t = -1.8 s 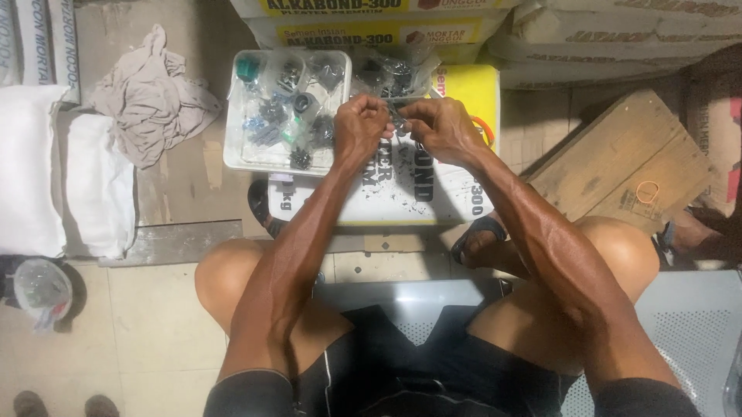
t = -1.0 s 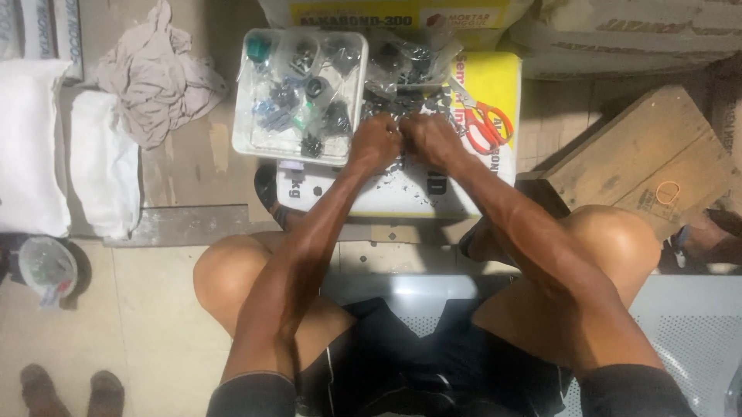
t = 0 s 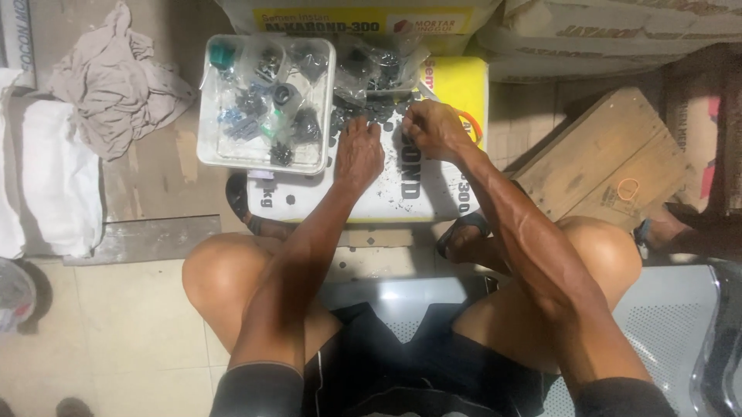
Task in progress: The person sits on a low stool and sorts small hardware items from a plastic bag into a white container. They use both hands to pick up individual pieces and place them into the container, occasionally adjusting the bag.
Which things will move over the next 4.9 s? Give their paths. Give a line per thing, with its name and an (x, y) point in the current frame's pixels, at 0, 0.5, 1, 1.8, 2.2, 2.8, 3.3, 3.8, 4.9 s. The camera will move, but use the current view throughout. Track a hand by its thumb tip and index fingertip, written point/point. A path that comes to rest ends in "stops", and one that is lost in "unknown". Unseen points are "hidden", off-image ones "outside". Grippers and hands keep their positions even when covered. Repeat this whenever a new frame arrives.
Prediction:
small metal screw: (406, 120) (412, 108) (398, 102) (398, 87) (378, 122) hidden hidden hidden hidden
small metal screw: hidden hidden hidden hidden hidden hidden hidden (405, 117) (392, 101)
left hand: (373, 142)/(372, 138) (384, 120)/(389, 127) (380, 94)/(380, 88) (393, 88)/(399, 94) (371, 114)/(378, 116) (369, 117)/(372, 118) (370, 112)/(373, 113) (371, 112)/(374, 107) (382, 104)/(379, 95)
right hand: (410, 128)/(406, 131) (418, 107)/(414, 108) (411, 104)/(404, 104) (404, 86)/(406, 78) (384, 152)/(389, 139) (412, 132)/(410, 129) (420, 130)/(416, 128) (407, 126)/(408, 124) (404, 112)/(402, 118)

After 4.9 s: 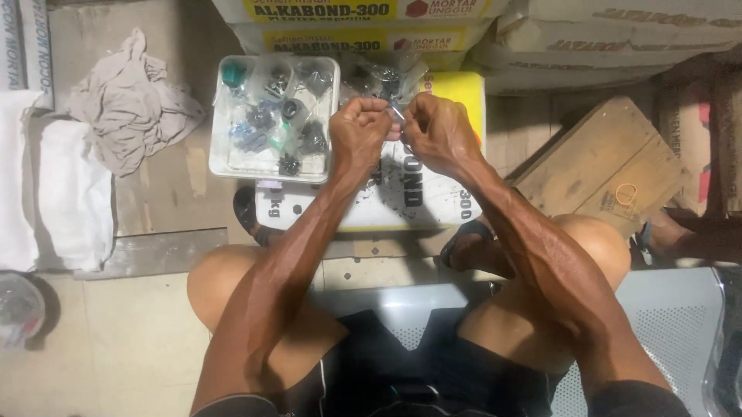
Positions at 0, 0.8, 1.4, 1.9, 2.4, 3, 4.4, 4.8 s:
small metal screw: hidden hidden hidden hidden hidden (422, 124) (387, 130) hidden
left hand: (387, 116)/(384, 108) (387, 102)/(387, 102) (380, 127)/(387, 131) (371, 139)/(374, 135) (383, 132)/(381, 138) (392, 119)/(397, 116) (375, 133)/(381, 132) (371, 135)/(372, 129)
right hand: (407, 122)/(406, 128) (399, 112)/(397, 91) (384, 125)/(382, 118) (416, 149)/(416, 142) (410, 149)/(411, 148) (431, 128)/(430, 132) (397, 141)/(393, 140) (420, 130)/(414, 123)

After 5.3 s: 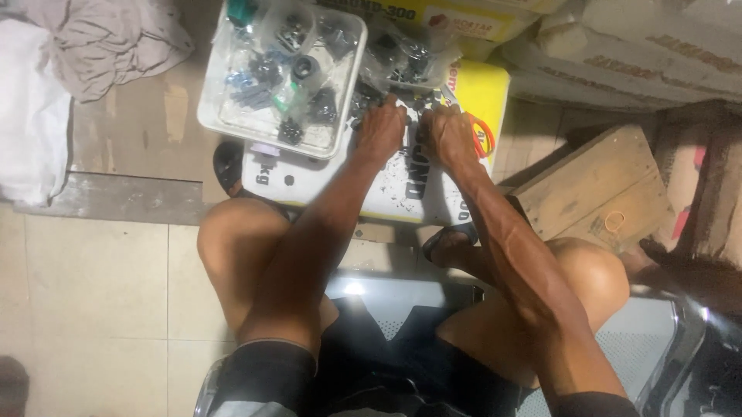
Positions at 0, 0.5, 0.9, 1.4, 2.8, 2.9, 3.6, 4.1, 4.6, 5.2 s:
small metal screw: hidden (445, 111) (431, 110) (424, 107) hidden hidden hidden hidden hidden hidden
small metal screw: hidden hidden hidden hidden hidden hidden hidden (424, 118) (413, 118) (414, 104)
left hand: (395, 111)/(394, 110) (395, 114)/(395, 114) (413, 101)/(415, 94) (411, 98)/(417, 92) (384, 128)/(386, 128) (389, 125)/(393, 126) (404, 119)/(407, 112) (409, 108)/(408, 102) (399, 105)/(401, 101) (405, 102)/(414, 101)
right hand: (429, 135)/(430, 127) (451, 128)/(444, 123) (446, 127)/(433, 108) (439, 127)/(425, 109) (444, 131)/(447, 130) (437, 145)/(437, 143) (435, 152)/(428, 145) (435, 134)/(429, 113) (422, 129)/(413, 118) (415, 117)/(415, 105)

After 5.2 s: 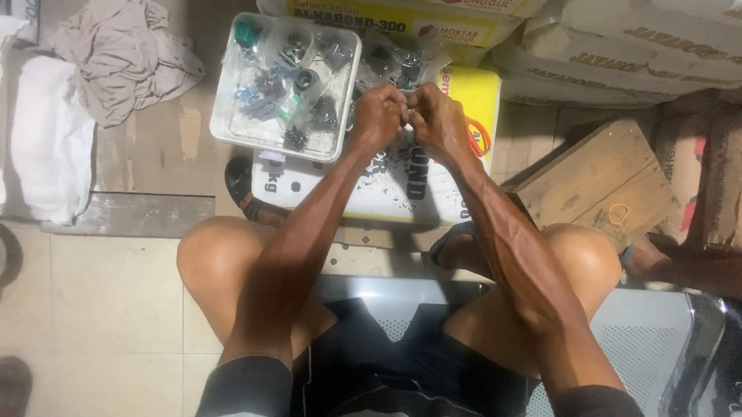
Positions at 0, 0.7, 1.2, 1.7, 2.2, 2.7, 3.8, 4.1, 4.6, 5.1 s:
small metal screw: hidden hidden hidden (409, 115) (442, 112) (445, 112) (442, 93) (446, 86) (438, 87) (406, 138)
left hand: (399, 106)/(408, 104) (386, 122)/(388, 119) (386, 116)/(389, 120) (383, 118)/(383, 121) (378, 111)/(384, 114) (403, 103)/(407, 103) (428, 76)/(425, 75) (438, 74)/(433, 71) (432, 87)/(437, 90) (400, 140)/(399, 137)
right hand: (409, 117)/(408, 107) (420, 143)/(418, 132) (426, 141)/(421, 132) (413, 123)/(411, 123) (448, 111)/(452, 115) (459, 126)/(450, 115) (455, 89)/(447, 88) (460, 80)/(454, 81) (444, 85)/(444, 78) (409, 145)/(404, 139)

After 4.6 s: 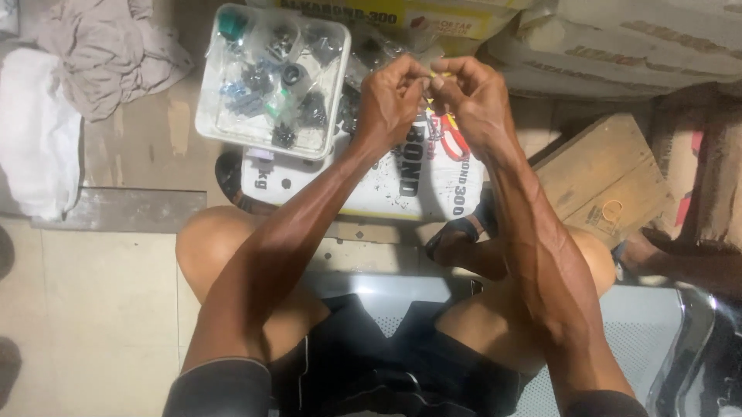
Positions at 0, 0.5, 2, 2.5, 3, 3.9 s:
small metal screw: (428, 81) (398, 132) hidden hidden hidden hidden
small metal screw: hidden hidden (449, 116) (425, 106) (427, 102) (415, 105)
left hand: (422, 81)/(426, 85) (391, 134)/(391, 131) (430, 96)/(433, 104) (410, 100)/(415, 93) (418, 100)/(425, 102) (401, 111)/(412, 119)
right hand: (433, 80)/(434, 72) (401, 139)/(396, 133) (459, 117)/(461, 127) (440, 115)/(435, 118) (443, 117)/(438, 120) (426, 110)/(422, 114)

